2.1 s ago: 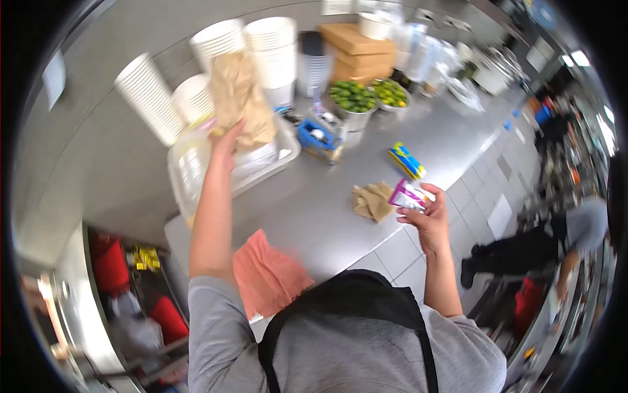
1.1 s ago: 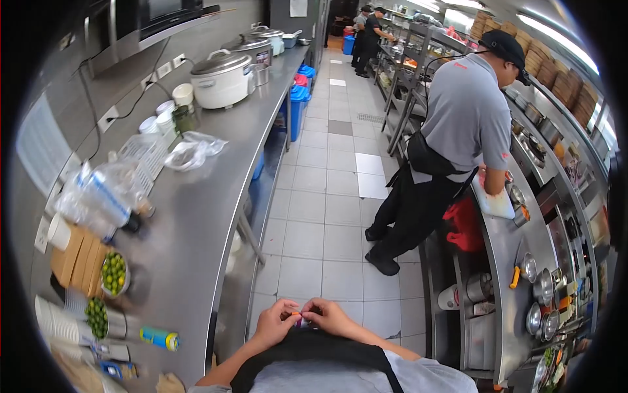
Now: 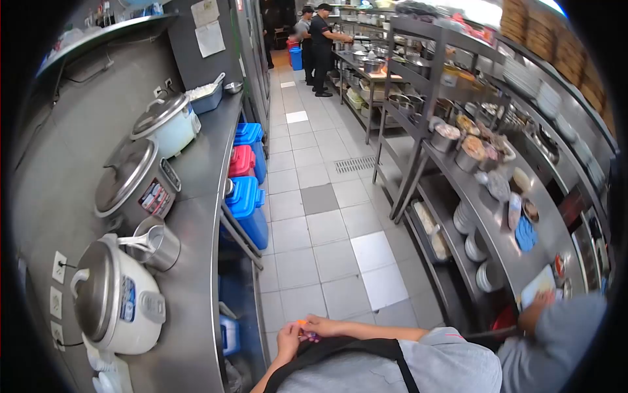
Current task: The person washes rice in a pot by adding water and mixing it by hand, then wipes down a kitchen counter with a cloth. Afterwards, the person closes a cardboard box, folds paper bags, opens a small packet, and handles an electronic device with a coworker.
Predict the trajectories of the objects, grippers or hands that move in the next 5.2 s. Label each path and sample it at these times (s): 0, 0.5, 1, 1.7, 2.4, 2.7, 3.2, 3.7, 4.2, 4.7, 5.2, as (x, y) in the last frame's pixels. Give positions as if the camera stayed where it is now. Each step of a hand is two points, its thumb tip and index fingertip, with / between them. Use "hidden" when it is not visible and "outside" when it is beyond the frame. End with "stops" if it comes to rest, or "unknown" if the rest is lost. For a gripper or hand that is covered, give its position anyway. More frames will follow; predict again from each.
small purple snack packet: (306, 331) (289, 179) (295, 109) (290, 73) (277, 66) (280, 56) (273, 53) (266, 49) (268, 49) stops
left hand: (297, 323)/(302, 324) (283, 177)/(284, 178) (294, 107)/(293, 109) (288, 71)/(288, 71) (274, 65)/(274, 65) (278, 54)/(277, 55) (274, 52)/(271, 53) (268, 48)/(265, 48) (268, 48)/(267, 48) (266, 50)/(264, 51) (269, 45)/(269, 45)
right hand: (301, 325)/(306, 332) (287, 173)/(286, 175) (296, 107)/(298, 107) (291, 74)/(290, 76) (282, 62)/(283, 62) (279, 55)/(279, 56) (273, 49)/(273, 49) (267, 45)/(267, 44) (273, 46)/(273, 46) (267, 46)/(267, 47) (271, 44)/(271, 44)

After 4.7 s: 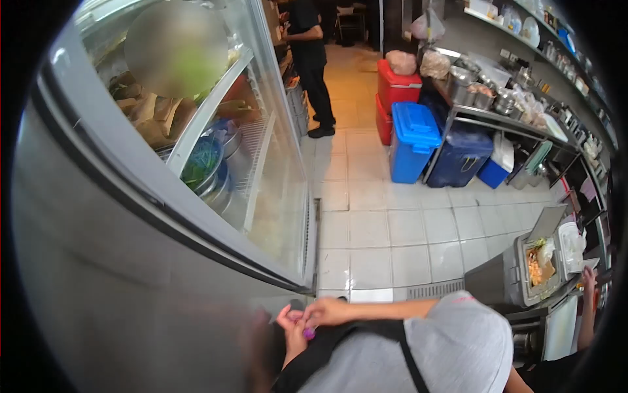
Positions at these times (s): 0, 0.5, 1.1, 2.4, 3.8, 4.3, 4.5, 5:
small purple snack packet: (307, 329) (329, 175) (346, 85) (342, 42) (311, 33) (293, 41) (289, 45) (287, 44)
left hand: (299, 321)/(286, 307) (326, 178)/(321, 181) (346, 87)/(344, 87) (340, 41)/(338, 41) (308, 33)/(309, 35) (291, 41)/(290, 42) (287, 45)/(286, 44) (288, 44)/(285, 45)
right hand: (306, 323)/(307, 317) (335, 173)/(340, 174) (352, 84)/(353, 84) (344, 43)/(344, 44) (313, 24)/(315, 25) (305, 24)/(304, 26) (303, 22)/(302, 23) (295, 25)/(296, 25)

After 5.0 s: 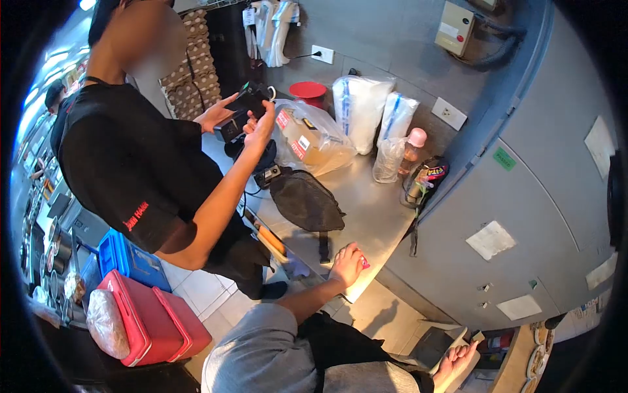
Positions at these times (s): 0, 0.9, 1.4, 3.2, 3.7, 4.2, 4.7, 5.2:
small square cracker: (478, 337) (487, 351) (483, 343) hidden hidden hidden hidden hidden
left hand: (361, 263)/(362, 254) (365, 263)/(362, 249) (391, 274)/(393, 261) (322, 278)/(320, 292) (308, 332)/(321, 330) (294, 345)/(308, 341) (303, 337)/(312, 334) (278, 304)/(282, 303)
right hand: (477, 344)/(472, 346) (486, 359)/(479, 361) (479, 351)/(478, 351) (351, 299)/(359, 293) (310, 359)/(309, 358) (302, 365)/(299, 365) (310, 364)/(309, 360) (302, 319)/(300, 315)

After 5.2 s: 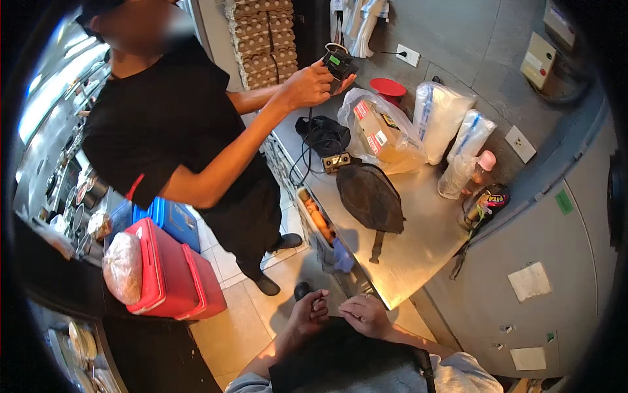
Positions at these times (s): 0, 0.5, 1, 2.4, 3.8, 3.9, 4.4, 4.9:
black electronic device with cables: (338, 65) (338, 65) (338, 65) (338, 65) (338, 65) (338, 65) (318, 94) (323, 83)
left hand: (320, 293)/(325, 294) (278, 225)/(282, 226) (298, 214)/(301, 216) (435, 382)/(432, 388) (350, 204)/(352, 208) (349, 205)/(351, 210) (326, 202)/(327, 206) (334, 186)/(333, 192)
right hand: (343, 315)/(343, 310) (306, 226)/(305, 218) (317, 221)/(317, 214) outside (403, 158)/(404, 153) (382, 136)/(382, 130) (319, 97)/(328, 104) (309, 110)/(326, 92)

